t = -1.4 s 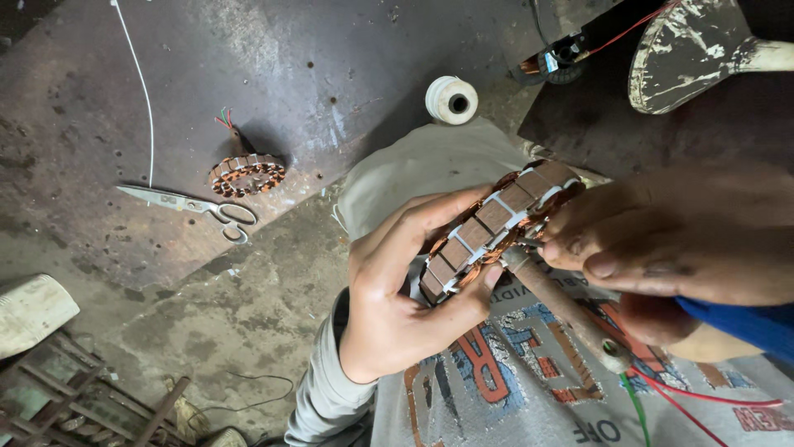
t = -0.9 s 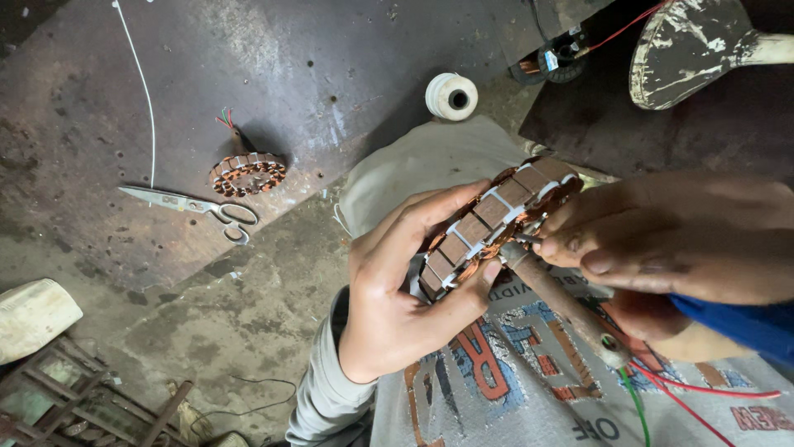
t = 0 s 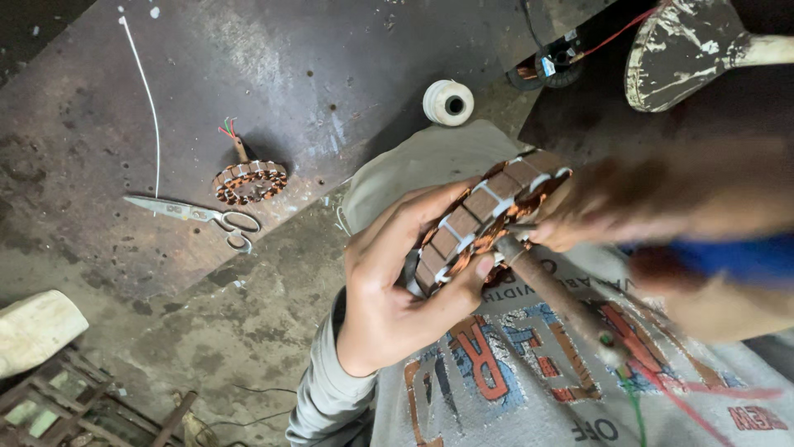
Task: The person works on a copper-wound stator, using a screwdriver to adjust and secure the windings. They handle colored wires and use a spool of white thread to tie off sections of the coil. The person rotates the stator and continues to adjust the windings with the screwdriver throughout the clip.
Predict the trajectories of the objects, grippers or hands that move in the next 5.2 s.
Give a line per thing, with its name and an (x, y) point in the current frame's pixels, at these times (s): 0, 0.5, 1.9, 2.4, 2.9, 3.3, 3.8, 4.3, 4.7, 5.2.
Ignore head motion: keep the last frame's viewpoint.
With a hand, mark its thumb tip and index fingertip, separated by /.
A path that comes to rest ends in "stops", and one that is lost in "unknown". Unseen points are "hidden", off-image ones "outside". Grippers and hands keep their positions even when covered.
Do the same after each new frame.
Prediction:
copper-wound stator with shaft and long colored wires: (493, 225) (493, 223) (477, 219) (476, 220) (475, 226) (513, 242) (507, 226) (480, 162) (496, 288) (461, 284)
blue-handled screwdriver: (689, 255) (685, 234) (551, 257) (532, 260) (746, 229) (527, 38) (562, 39) outside (675, 221) (612, 283)
left hand: (479, 266)/(462, 196) (468, 260)/(449, 189) (444, 239)/(430, 181) (442, 238)/(430, 187) (444, 248)/(435, 189) (490, 290)/(469, 226) (493, 254)/(467, 202) (474, 175)/(443, 121) (475, 317)/(484, 301) (478, 367)/(457, 350)
right hand: (636, 269)/(609, 231) (705, 233)/(641, 227) (536, 270)/(546, 255) (525, 261)/(541, 255) (735, 221)/(659, 192) outside/(522, 73) (556, 51)/(518, 12) (656, 7)/outside (633, 230)/(628, 194) (578, 315)/(575, 296)

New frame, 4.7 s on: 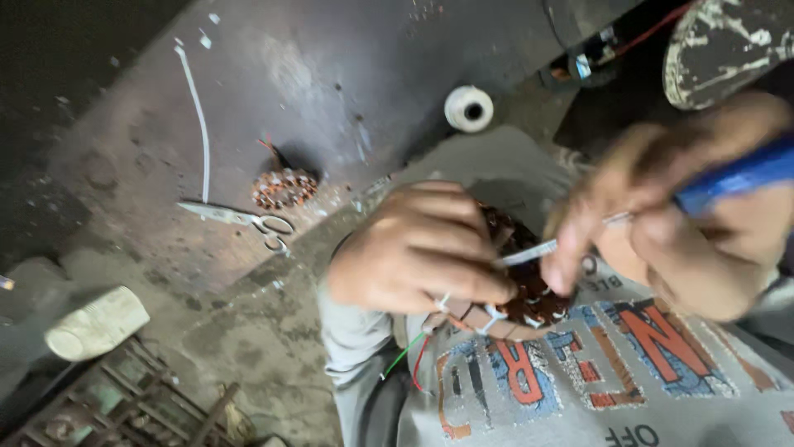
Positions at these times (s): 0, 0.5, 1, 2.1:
copper-wound stator with shaft and long colored wires: (506, 276) (468, 272) (472, 270) (485, 276)
blue-handled screwdriver: (685, 201) (625, 270) (622, 285) (620, 278)
left hand: (486, 305)/(494, 289) (483, 353)/(462, 335) (473, 361)/(468, 359) (465, 367)/(472, 349)
right hand: (641, 212)/(634, 174) (590, 303)/(586, 282) (583, 342)/(583, 266) (600, 323)/(593, 248)

